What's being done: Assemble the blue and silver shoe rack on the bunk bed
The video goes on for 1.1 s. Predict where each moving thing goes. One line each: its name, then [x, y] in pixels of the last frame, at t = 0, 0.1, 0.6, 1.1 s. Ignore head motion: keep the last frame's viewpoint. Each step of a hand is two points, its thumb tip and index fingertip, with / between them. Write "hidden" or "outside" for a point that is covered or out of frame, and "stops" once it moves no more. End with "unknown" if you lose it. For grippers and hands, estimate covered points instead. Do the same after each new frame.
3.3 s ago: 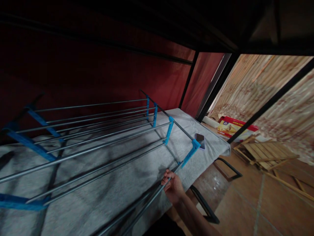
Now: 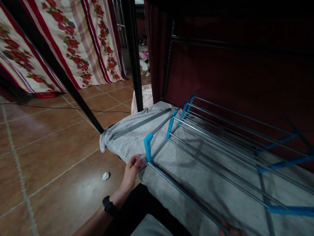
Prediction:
silver metal rod: hidden [192, 200] [193, 190] [195, 180]
left hand: [143, 158]/[141, 156] [145, 159]/[144, 158] [156, 167]/[157, 173] [177, 174]/[185, 169]

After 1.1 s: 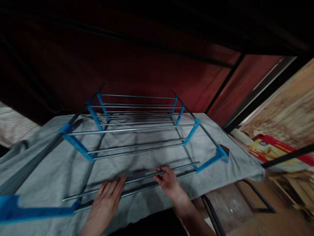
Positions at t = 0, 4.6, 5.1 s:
blue and silver shoe rack: [140, 136] [138, 143] [137, 144]
left hand: [119, 191]/[126, 178] [38, 204]/[34, 197] [34, 208]/[23, 210]

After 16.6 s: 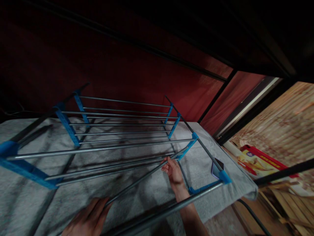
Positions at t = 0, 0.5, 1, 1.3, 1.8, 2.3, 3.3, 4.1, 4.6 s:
silver metal rod: [135, 184] [132, 173] [130, 164] [128, 165] [128, 164] [122, 169] [120, 161] [124, 164] [121, 164]
right hand: [169, 157]/[166, 160] [164, 162]/[164, 162] [162, 158]/[163, 157] [161, 157]/[162, 156] [162, 157]/[163, 156] [155, 166]/[154, 165] [137, 161]/[131, 158] [139, 164]/[136, 160] [139, 164]/[136, 159]

